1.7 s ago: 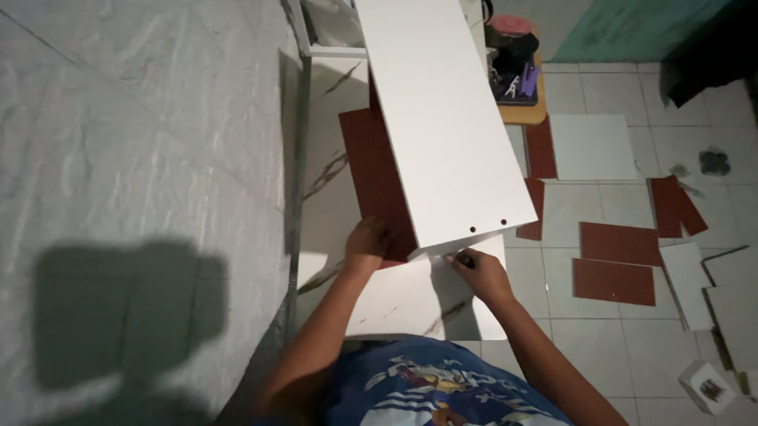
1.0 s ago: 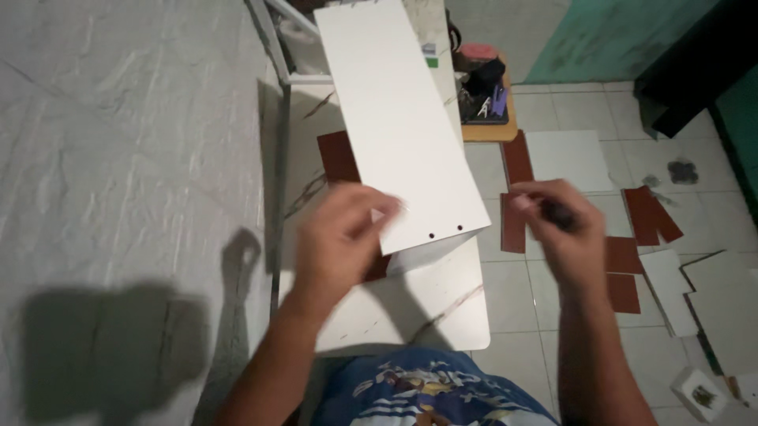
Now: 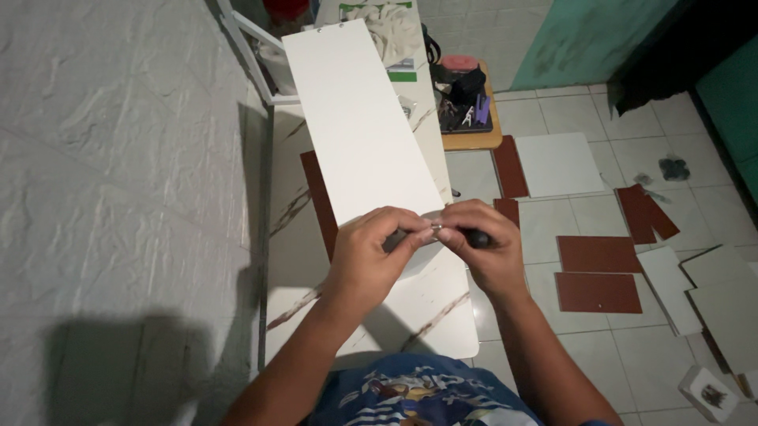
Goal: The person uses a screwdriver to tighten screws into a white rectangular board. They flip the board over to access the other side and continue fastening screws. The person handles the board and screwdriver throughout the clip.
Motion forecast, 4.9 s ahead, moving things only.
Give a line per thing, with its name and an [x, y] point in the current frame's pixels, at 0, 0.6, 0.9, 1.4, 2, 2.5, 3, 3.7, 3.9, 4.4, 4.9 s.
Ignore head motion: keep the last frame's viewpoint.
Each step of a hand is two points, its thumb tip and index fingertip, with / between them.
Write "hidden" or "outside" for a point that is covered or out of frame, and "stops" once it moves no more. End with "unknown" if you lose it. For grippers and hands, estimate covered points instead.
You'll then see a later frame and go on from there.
white rectangular board: [361, 125] [357, 135] [361, 135] [362, 136] [363, 132] [358, 135] [362, 135] [360, 137] [356, 139] [356, 140] [369, 135]
black-handled screwdriver: [475, 238] [480, 241] [480, 243] [493, 241] [496, 244] [476, 253] [463, 260] [471, 257] [468, 258] [495, 249] [496, 268]
small metal screw: [436, 226] [439, 227] [440, 230] [451, 224] [456, 233] [434, 237] hidden hidden hidden [430, 239] [430, 239]
left hand: [428, 235]/[424, 229] [385, 265]/[380, 254] [386, 263]/[385, 255] [391, 266]/[339, 228] [389, 266]/[372, 245] [392, 268]/[369, 238] [392, 266]/[371, 242] [393, 268]/[371, 242] [388, 269]/[369, 244] [344, 282]/[361, 259] [372, 274]/[385, 240]
right hand: [438, 235]/[441, 226] [446, 227]/[444, 221] [448, 231]/[445, 225] [460, 228]/[458, 219] [466, 236]/[462, 227] [445, 242]/[445, 228] [442, 252]/[435, 240] [435, 252]/[426, 241] [434, 253]/[423, 240] [455, 239]/[453, 221] [473, 253]/[472, 245]

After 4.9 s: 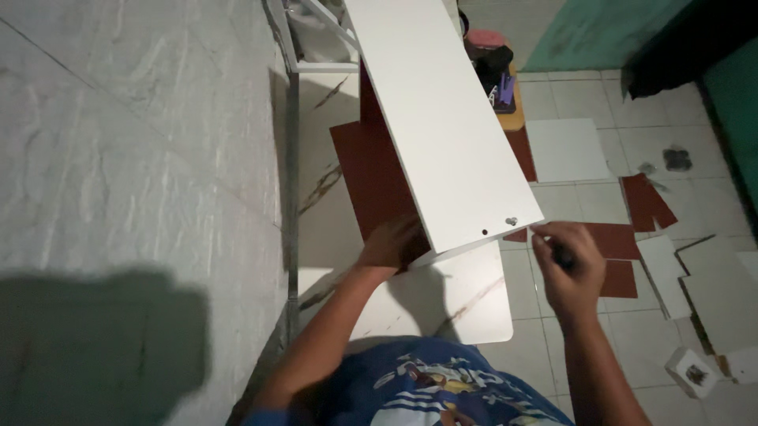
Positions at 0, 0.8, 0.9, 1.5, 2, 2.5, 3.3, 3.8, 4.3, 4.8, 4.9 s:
white rectangular board: [436, 106] [428, 104] [427, 109] [462, 109] [454, 107] [458, 109] [456, 110] [454, 108] stops
black-handled screwdriver: [561, 256] [558, 259] [575, 258] [554, 258] [568, 251] [658, 204] [552, 209] [532, 202] [527, 202] [529, 223] [523, 208]
left hand: [409, 252]/[425, 219] [406, 229]/[403, 216] [386, 206]/[384, 196] [489, 235]/[490, 233] [480, 235]/[483, 235] [485, 247]/[477, 227] [490, 245]/[486, 236] [487, 241]/[486, 232] [494, 239]/[487, 229] stops
right hand: [536, 239]/[536, 231] [535, 243]/[535, 234] [548, 239]/[549, 228] [525, 238]/[527, 223] [536, 230]/[539, 218] [684, 211]/[646, 188] [589, 202]/[534, 207] [560, 199]/[517, 191] [503, 214]/[531, 202] [517, 235]/[505, 210] [508, 228]/[508, 204]

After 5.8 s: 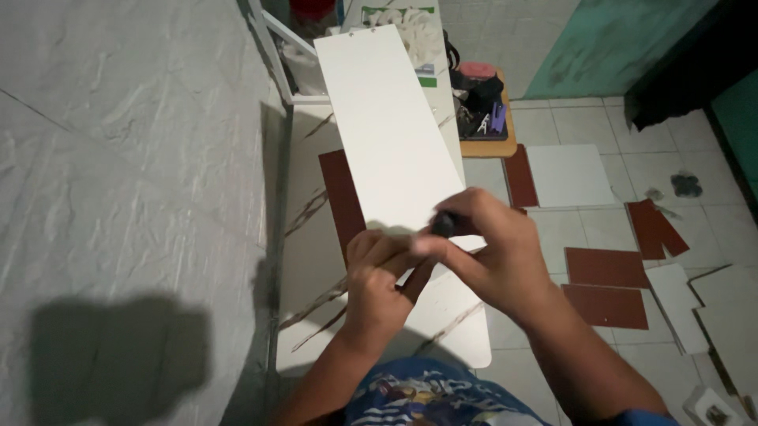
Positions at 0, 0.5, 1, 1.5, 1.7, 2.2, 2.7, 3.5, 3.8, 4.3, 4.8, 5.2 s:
black-handled screwdriver: [443, 224] [456, 220] [444, 232] [473, 213] [509, 210] [496, 229] [490, 230] [474, 221] [547, 198] [487, 221] [483, 249] [497, 239]
left hand: [434, 263]/[428, 245] [433, 261]/[427, 250] [430, 266]/[422, 261] [432, 260]/[424, 249] [442, 274]/[422, 250] [443, 251]/[444, 240] [441, 255]/[451, 241] [444, 253]/[450, 244] stops
right hand: [411, 239]/[435, 199] [425, 222]/[430, 212] [441, 237]/[429, 222] [462, 222]/[460, 193] [516, 214]/[519, 183] [499, 235]/[497, 205] [491, 239]/[490, 208] [463, 224]/[455, 214] [514, 203]/[514, 179] [470, 230]/[461, 216] [449, 253]/[456, 214] [467, 255]/[482, 206]

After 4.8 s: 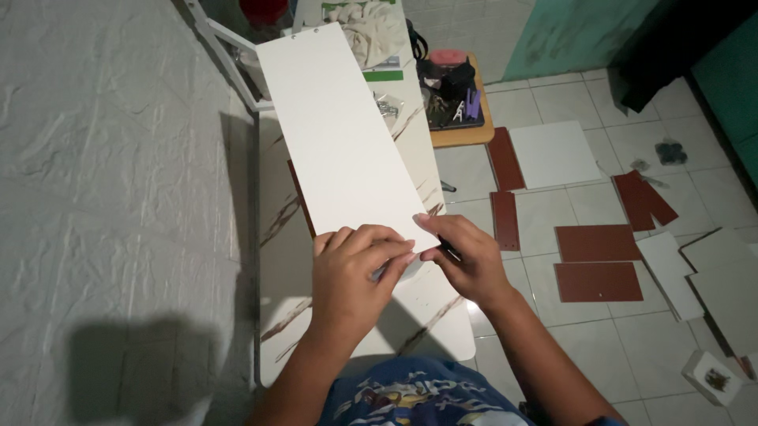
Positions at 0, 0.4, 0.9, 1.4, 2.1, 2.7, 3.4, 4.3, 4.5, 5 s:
black-handled screwdriver: [450, 247] [463, 236] [455, 242] [455, 244] [446, 237] [432, 240] [417, 231] [417, 246] [439, 218] [416, 248]
right hand: [417, 254]/[419, 214] [435, 254]/[445, 204] [422, 259]/[426, 216] [423, 259]/[426, 216] [452, 248]/[448, 226] [431, 245]/[423, 228] [425, 229]/[413, 200] [418, 252]/[394, 234] [407, 224]/[417, 205] [412, 260]/[404, 234]

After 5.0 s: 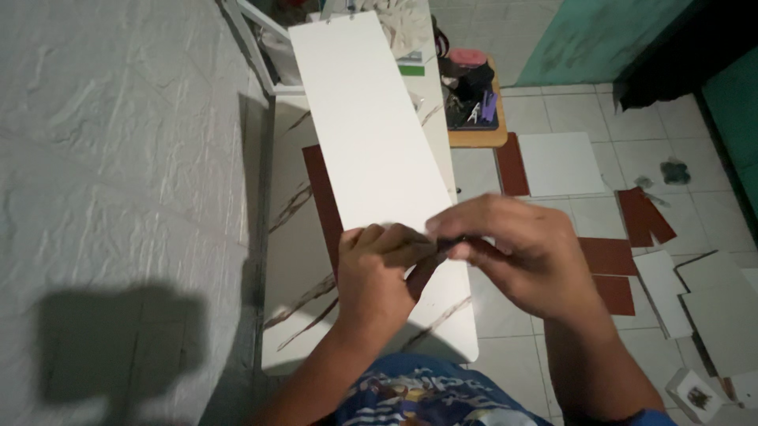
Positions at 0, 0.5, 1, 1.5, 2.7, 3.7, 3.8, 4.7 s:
black-handled screwdriver: [450, 243] [448, 232] [475, 217] [443, 241] [453, 234] [469, 227] stops
right hand: [445, 254]/[440, 227] [454, 241]/[448, 213] [445, 219]/[478, 201] [441, 251]/[425, 224] [445, 251]/[443, 222] [458, 243]/[467, 211] [458, 246]/[479, 211] [434, 239]/[467, 217]

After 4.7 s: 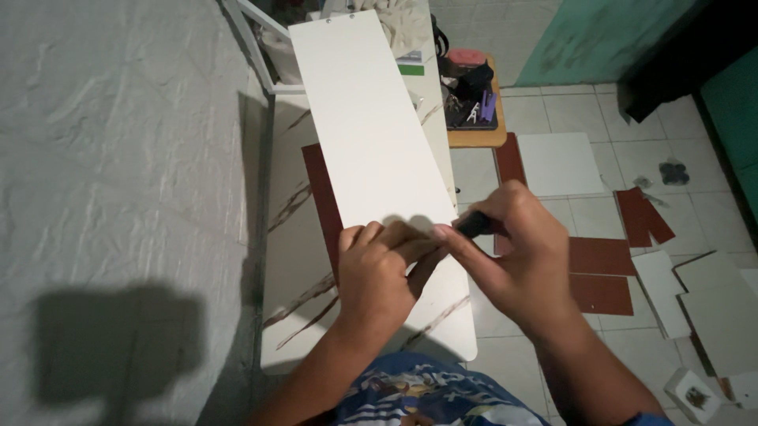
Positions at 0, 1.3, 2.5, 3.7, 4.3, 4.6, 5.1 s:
black-handled screwdriver: [471, 225] [452, 242] [454, 229] [461, 232] [468, 227] [474, 217] [458, 217]
left hand: [439, 253]/[437, 241] [439, 253]/[435, 244] [434, 262]/[433, 252] [436, 261]/[433, 253] [440, 262]/[434, 248] [436, 259]/[435, 247] [457, 245]/[437, 223]
right hand: [434, 237]/[466, 215] [447, 250]/[429, 234] [459, 243]/[441, 228] [477, 253]/[456, 209] [459, 242]/[467, 212] [443, 239]/[485, 204] [441, 233]/[462, 193]

